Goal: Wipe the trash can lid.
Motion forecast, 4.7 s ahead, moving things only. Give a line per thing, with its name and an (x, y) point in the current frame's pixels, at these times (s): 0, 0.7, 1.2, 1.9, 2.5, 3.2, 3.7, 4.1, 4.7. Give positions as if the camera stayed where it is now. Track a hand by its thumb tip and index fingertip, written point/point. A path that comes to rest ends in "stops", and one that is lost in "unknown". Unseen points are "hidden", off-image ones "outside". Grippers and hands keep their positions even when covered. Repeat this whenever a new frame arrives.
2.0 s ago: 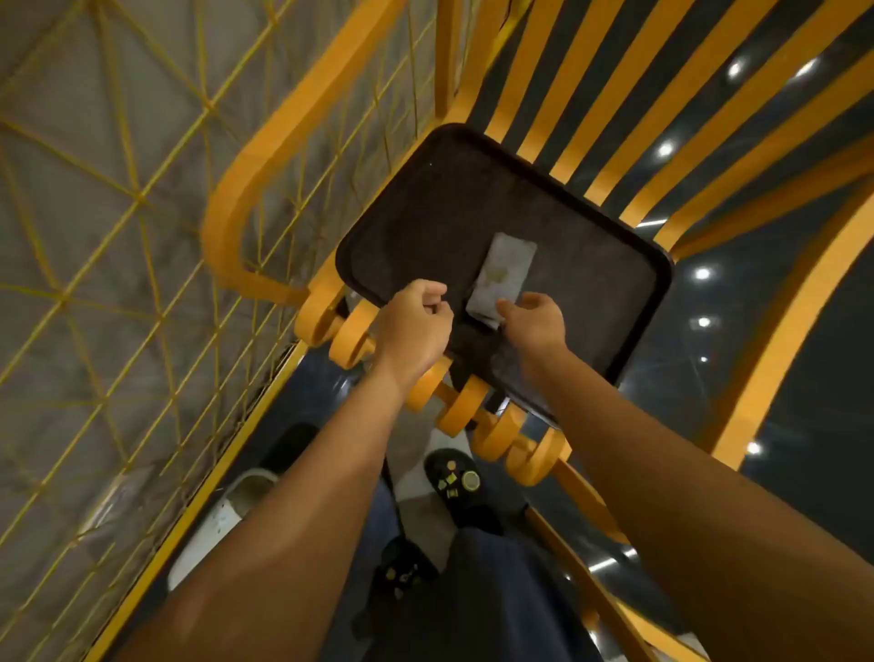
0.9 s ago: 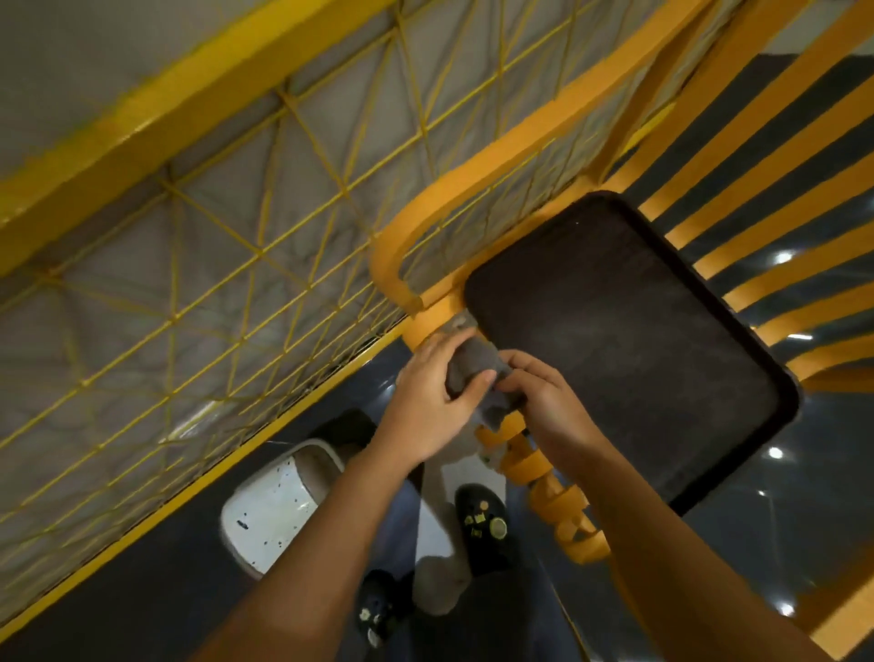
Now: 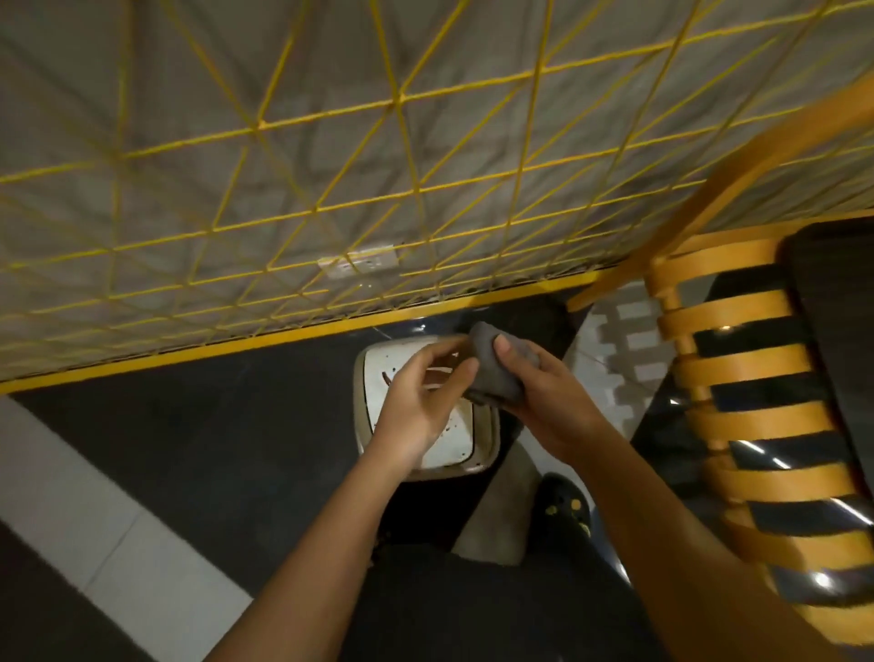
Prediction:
gray rag: (494, 364) (487, 450) (549, 475) (499, 368) (460, 404) (464, 362) (467, 395) (480, 432) (467, 426)
left hand: (478, 361)/(475, 342) (386, 453)/(397, 442) (395, 520)/(407, 498) (442, 428)/(422, 374) (438, 412)/(415, 351) stops
right hand: (497, 344)/(482, 343) (481, 449)/(476, 422) (542, 489)/(557, 440) (492, 380)/(501, 358) (482, 415)/(466, 393) (477, 366)/(468, 351) (477, 408)/(469, 386) (497, 446)/(474, 421) (482, 437)/(462, 410)

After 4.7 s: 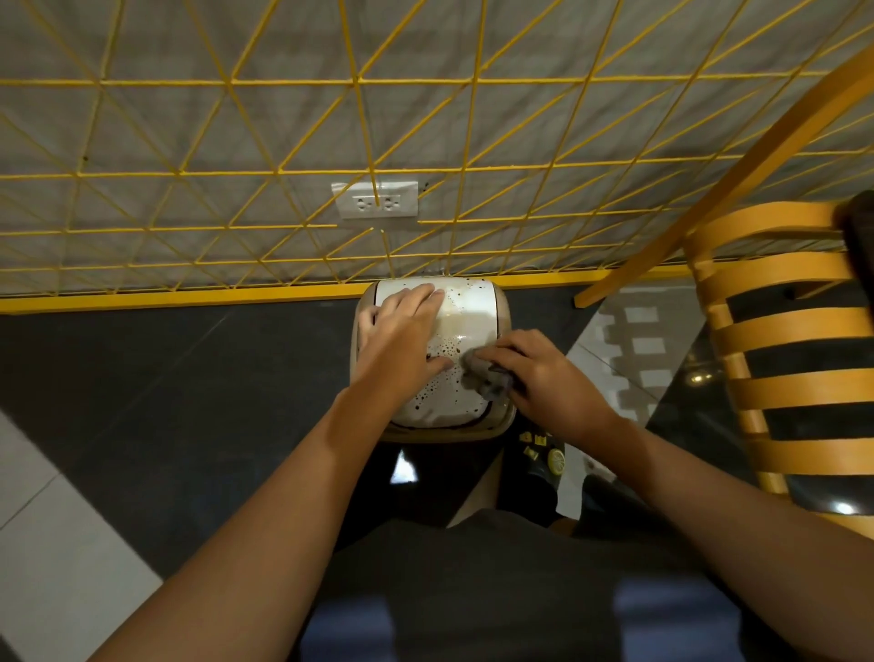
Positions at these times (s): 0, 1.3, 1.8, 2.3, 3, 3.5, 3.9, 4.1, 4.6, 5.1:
gray rag: (486, 374) (491, 306) (446, 312) (408, 309) (429, 267) (482, 264) (432, 275) (425, 303) (445, 350) (462, 381)
left hand: (454, 355)/(440, 282) (452, 354)/(438, 281) (412, 287)/(452, 296) (425, 293)/(416, 292) (440, 275)/(421, 261) (488, 275)/(473, 255) (440, 284)/(423, 275) (427, 316)/(423, 295) (429, 362)/(448, 332) (436, 391)/(455, 372)
right hand: (504, 386)/(484, 352) (483, 312)/(493, 292) (460, 306)/(444, 305) (451, 323)/(467, 295) (481, 340)/(480, 299) stops

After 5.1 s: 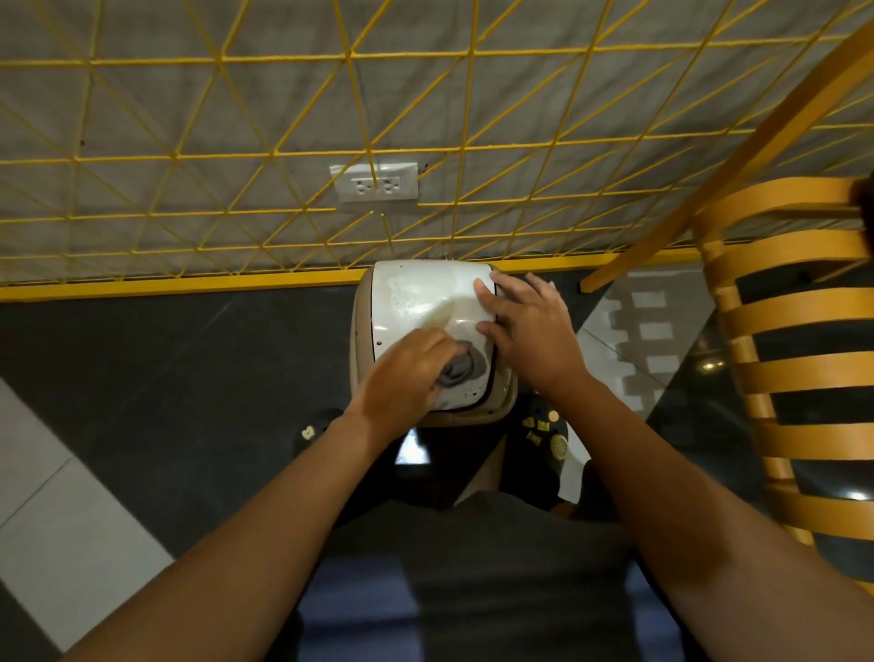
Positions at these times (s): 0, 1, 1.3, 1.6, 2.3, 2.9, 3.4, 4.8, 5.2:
gray rag: (460, 364) (451, 342) (426, 320) (410, 312) (424, 316) (398, 257) (391, 241) (404, 357) (426, 367)
left hand: (434, 375)/(453, 356) (438, 352)/(448, 323) (425, 332)/(426, 313) (417, 322)/(412, 298) (422, 323)/(416, 296) (404, 260)/(385, 263) (396, 242)/(375, 242) (408, 361)/(398, 353) (431, 373)/(412, 357)
right hand: (480, 319)/(477, 280) (480, 321)/(477, 279) (479, 321)/(477, 279) (480, 322)/(478, 277) (451, 321)/(457, 272) stops

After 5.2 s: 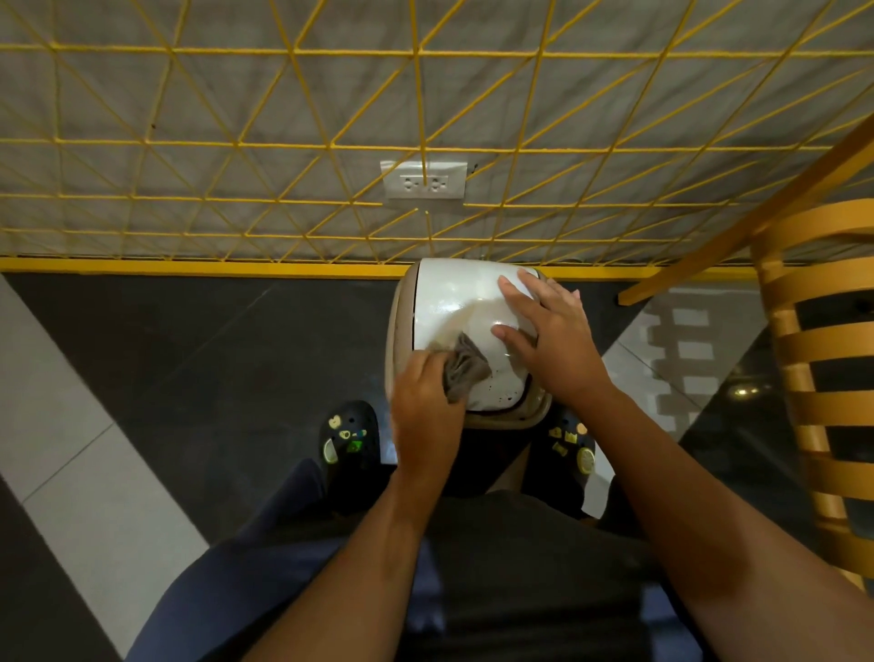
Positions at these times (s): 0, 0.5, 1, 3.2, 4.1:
gray rag: (464, 367) (485, 377) (479, 359) (449, 370) (433, 369)
left hand: (469, 373)/(450, 356) (477, 382)/(470, 364) (482, 368)/(465, 345) (468, 327)/(477, 271) (465, 326)/(477, 273)
right hand: (497, 321)/(504, 274) (497, 321)/(505, 274) (499, 322)/(504, 274) (456, 384)/(454, 363) (420, 376)/(423, 375)

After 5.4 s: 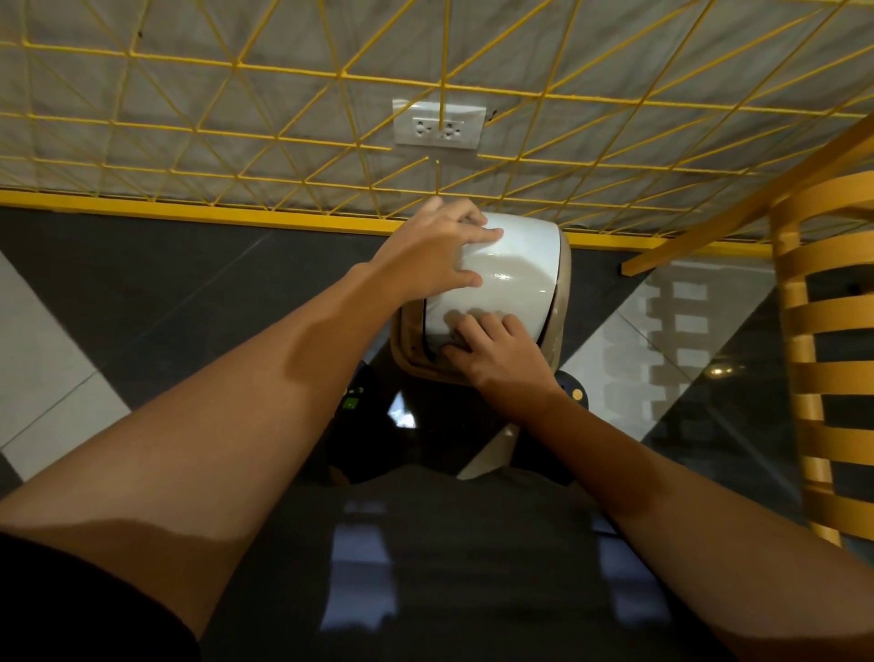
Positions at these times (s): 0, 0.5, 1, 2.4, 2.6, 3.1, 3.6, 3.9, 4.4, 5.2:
gray rag: (452, 341) (444, 338) (450, 349) (582, 317) (530, 325) (536, 321) (486, 345) (493, 336) (484, 335) (486, 336)
left hand: (480, 281)/(496, 226) (479, 281)/(496, 228) (481, 279)/(497, 226) (504, 322)/(500, 225) (500, 318)/(503, 222) (493, 314)/(507, 220) (489, 306)/(510, 218) stops
right hand: (465, 356)/(459, 352) (456, 353)/(449, 356) (466, 361)/(461, 364) (590, 318)/(611, 301) (529, 338)/(540, 314) (543, 327)/(548, 320) (498, 355)/(480, 351) (509, 348)/(499, 338) (487, 355)/(478, 333) (482, 352)/(485, 336)

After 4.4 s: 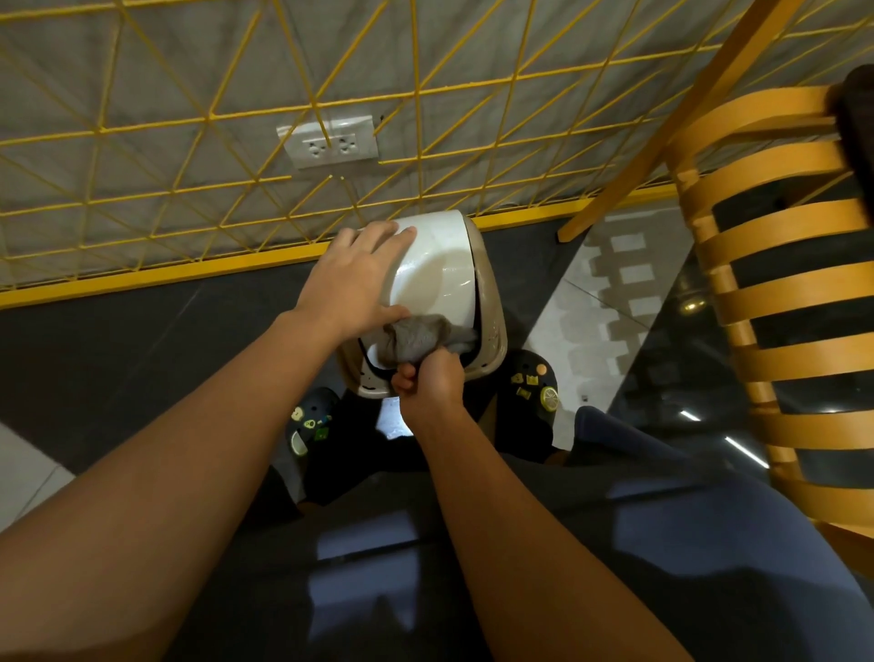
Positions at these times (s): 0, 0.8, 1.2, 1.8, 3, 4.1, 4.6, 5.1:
gray rag: (422, 340) (418, 342) (421, 338) (395, 346) (392, 341) (386, 342) (308, 341) (316, 309)
left hand: (407, 310)/(411, 223) (409, 311)/(410, 224) (407, 310)/(410, 224) (409, 312)/(408, 225) (392, 304)/(405, 228) (390, 367)/(379, 303) (313, 341)/(326, 337) (334, 347)/(325, 315)
right hand: (427, 359)/(417, 339) (420, 358)/(415, 342) (436, 351)/(433, 338) (389, 359)/(392, 355) (379, 344)/(378, 343) (399, 326)/(392, 313) (331, 317)/(318, 301) (347, 299)/(326, 258)

